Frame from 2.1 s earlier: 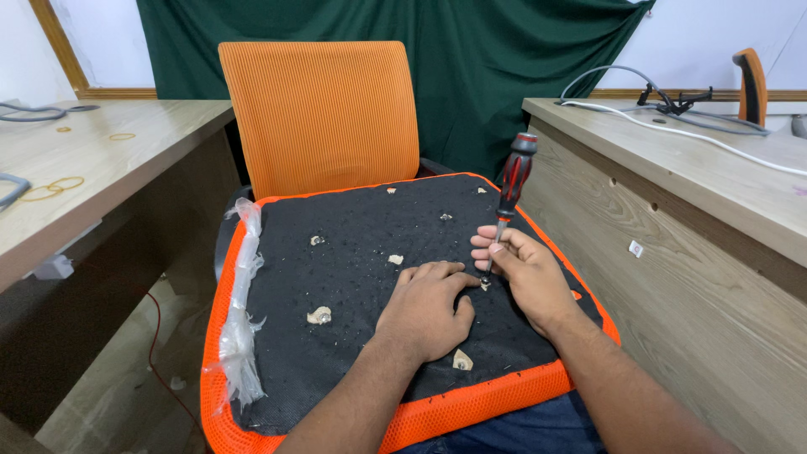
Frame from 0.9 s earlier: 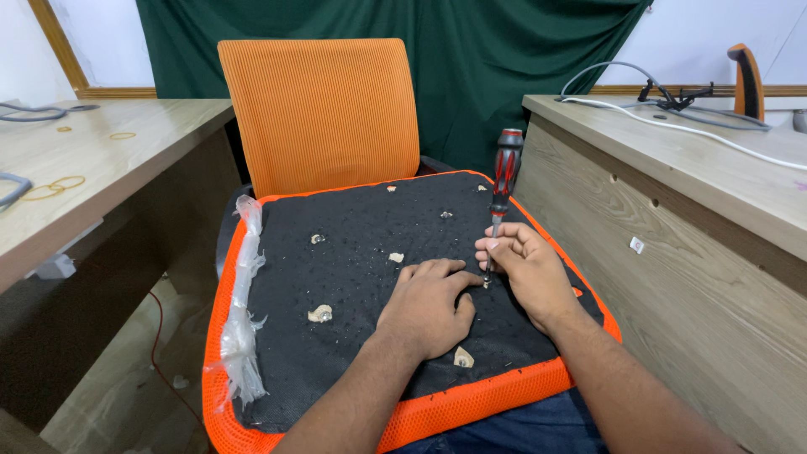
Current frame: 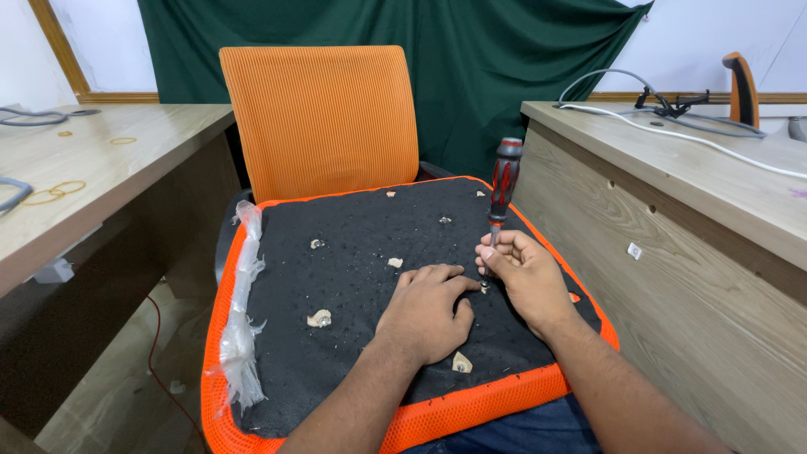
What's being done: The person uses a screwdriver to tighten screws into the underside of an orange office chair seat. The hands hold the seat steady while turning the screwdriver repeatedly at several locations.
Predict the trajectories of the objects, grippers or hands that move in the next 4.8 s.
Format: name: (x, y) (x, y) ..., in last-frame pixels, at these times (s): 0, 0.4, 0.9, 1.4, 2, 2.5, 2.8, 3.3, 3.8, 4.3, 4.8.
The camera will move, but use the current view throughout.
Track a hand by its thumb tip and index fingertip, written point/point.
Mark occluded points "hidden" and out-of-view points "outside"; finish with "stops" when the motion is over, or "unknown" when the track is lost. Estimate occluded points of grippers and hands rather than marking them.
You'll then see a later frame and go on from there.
red and black screwdriver: (499, 204) (504, 206) (506, 205) (511, 207) (509, 206) (508, 206) (503, 206) (510, 207) (510, 209) (516, 210) (519, 207)

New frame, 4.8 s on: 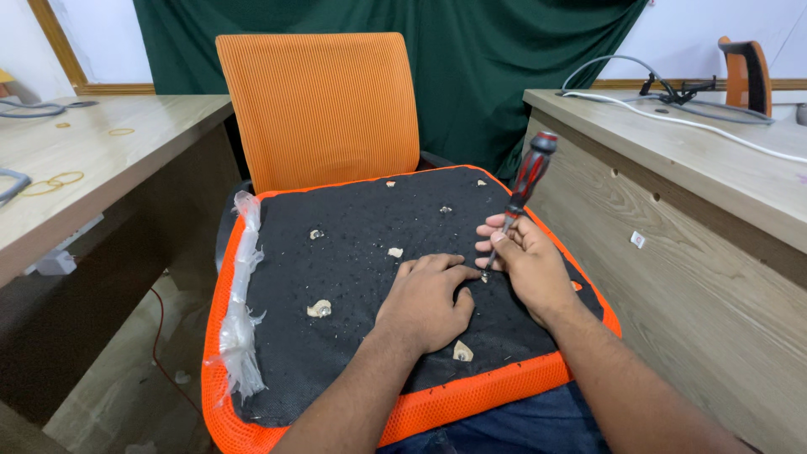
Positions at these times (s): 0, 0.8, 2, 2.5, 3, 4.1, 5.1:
red and black screwdriver: (520, 195) (510, 194) (502, 195) (501, 193) (505, 195) (491, 195) (516, 201)
right hand: (494, 234)/(488, 225) (492, 232)/(490, 230) (483, 240)/(482, 238) (481, 238)/(481, 233) (495, 234)/(486, 228) (485, 240)/(479, 235) (503, 214)/(488, 210)

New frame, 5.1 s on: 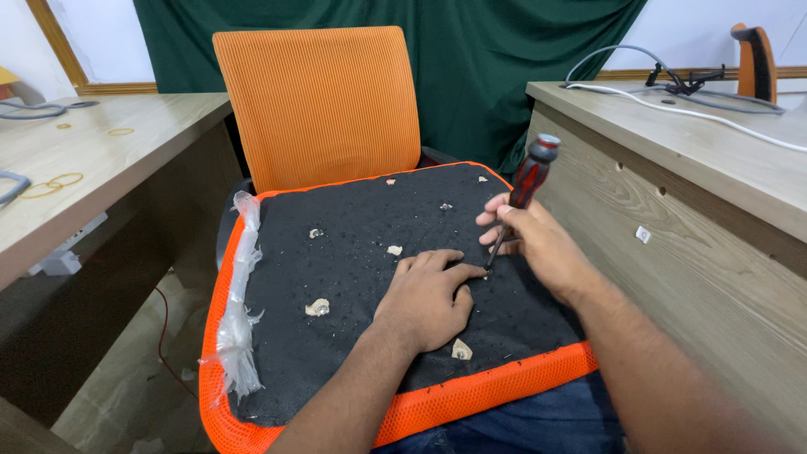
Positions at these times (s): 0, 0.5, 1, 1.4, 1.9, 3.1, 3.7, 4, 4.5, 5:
red and black screwdriver: (520, 197) (521, 190) (514, 190) (525, 199) (519, 197) (524, 200) (490, 195) (521, 201) (488, 201) (500, 193)
orange chair seat with black underside: (397, 286) (397, 287) (397, 286) (399, 286) (399, 286) (401, 287) (405, 294) (423, 300) (415, 295) (416, 295)
left hand: (466, 290)/(480, 273) (466, 292)/(479, 273) (466, 290)/(478, 271) (466, 292)/(479, 271) (466, 291)/(479, 272) (466, 293)/(476, 273) (411, 298)/(424, 284) (434, 316)/(440, 293) (496, 368)/(487, 323) (490, 355)/(488, 330)
right hand: (506, 210)/(490, 206) (499, 192)/(498, 205) (499, 201)/(488, 208) (513, 210)/(496, 205) (510, 213)/(498, 209) (503, 228)/(495, 212) (487, 231)/(482, 237) (512, 237)/(508, 245) (489, 226)/(479, 226) (482, 223)/(474, 219)

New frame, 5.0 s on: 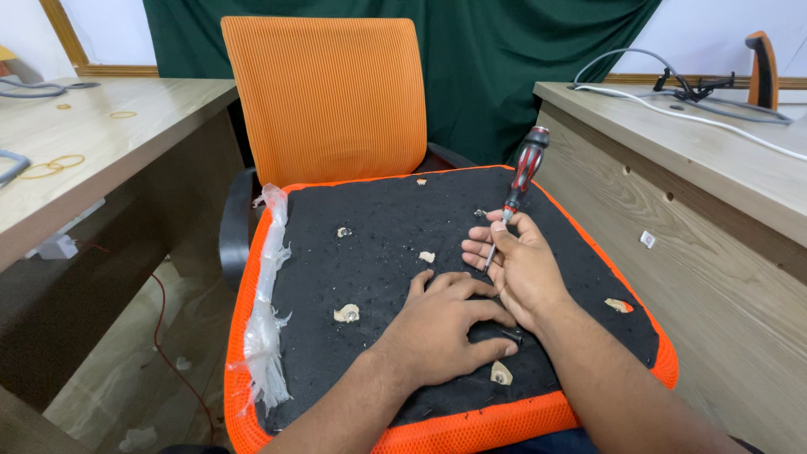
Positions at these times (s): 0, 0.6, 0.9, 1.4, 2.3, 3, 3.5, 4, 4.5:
red and black screwdriver: (517, 193) (506, 197) (477, 202) (392, 211) (373, 227) (363, 231) stops
small black screw: (512, 335) (394, 296) (359, 292) (359, 304) (353, 309) hidden hidden hidden hidden
left hand: (506, 355)/(503, 330) (389, 299)/(383, 294) (355, 293)/(349, 290) (362, 315)/(355, 297) (354, 321)/(342, 309) (357, 320)/(342, 307) (364, 316)/(349, 305) (358, 317)/(340, 312) (355, 316)/(339, 312)
right hand: (498, 223)/(489, 218) (490, 228)/(478, 226) (467, 235)/(457, 232) (374, 250)/(369, 246) (357, 277)/(352, 268) (352, 284)/(347, 271) stops

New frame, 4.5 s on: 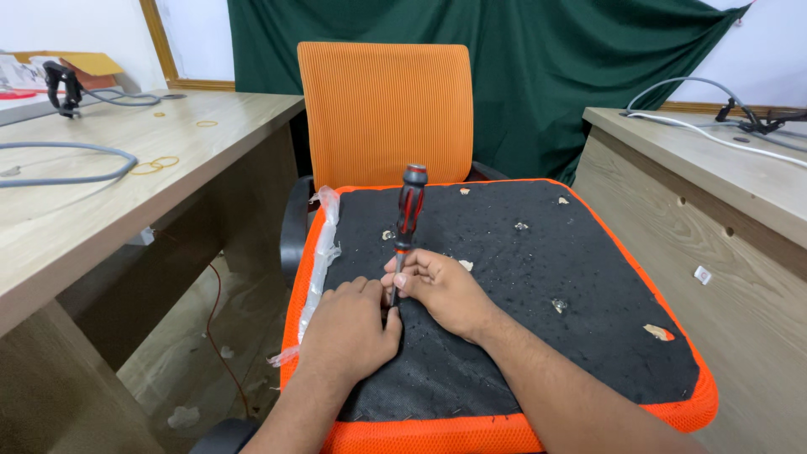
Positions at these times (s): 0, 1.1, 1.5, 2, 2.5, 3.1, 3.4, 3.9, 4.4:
red and black screwdriver: (406, 230) (469, 216) (538, 205) (529, 214) (569, 218) (598, 241) (583, 234) (579, 222) (572, 225)
left hand: (396, 312)/(381, 308) (418, 289)/(413, 286) (437, 269)/(431, 268) (494, 285)/(488, 282) (493, 286)/(486, 259) (530, 382)/(483, 300) (506, 342)/(488, 292) (491, 324)/(487, 289) (468, 333)/(452, 288)
right hand: (396, 277)/(388, 271) (456, 253)/(448, 250) (524, 241)/(513, 238) (520, 253)/(510, 249) (541, 259)/(539, 252) (557, 270)/(552, 268) (546, 261)/(541, 260) (544, 251)/(540, 249) (534, 260)/(532, 255)

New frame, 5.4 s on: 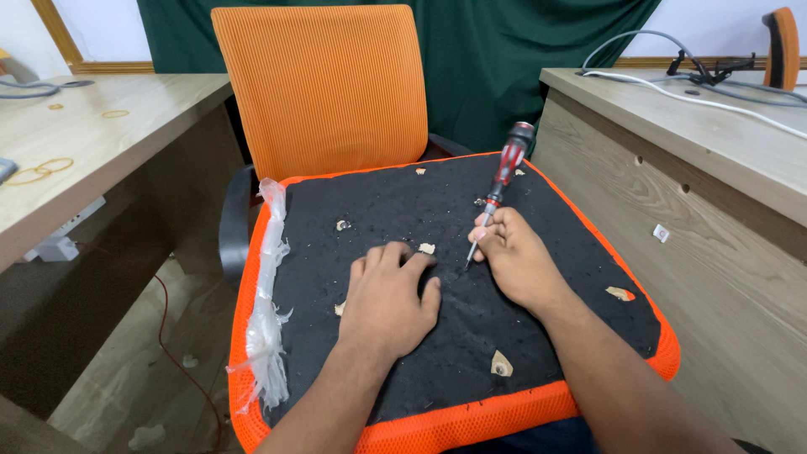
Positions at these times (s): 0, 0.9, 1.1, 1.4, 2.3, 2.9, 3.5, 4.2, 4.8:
red and black screwdriver: (497, 190) (501, 244) (469, 272) (453, 297) (467, 203) (461, 208) (472, 202) stops
orange chair seat with black underside: (432, 284) (433, 290) (430, 291) (430, 291) (423, 265) stops
left hand: (434, 284)/(429, 265) (423, 334)/(438, 322) (427, 366)/(442, 341) (428, 366)/(445, 342) (427, 318)/(425, 292) (471, 316)/(467, 313) (485, 327)/(487, 320) (491, 326)/(492, 326) (495, 331)/(491, 330)
right hand: (476, 233)/(476, 228) (493, 287)/(492, 299) (506, 306)/(500, 319) (501, 321)/(492, 312) (489, 226)/(475, 238) (483, 225)/(473, 240) (491, 224)/(481, 233) stops

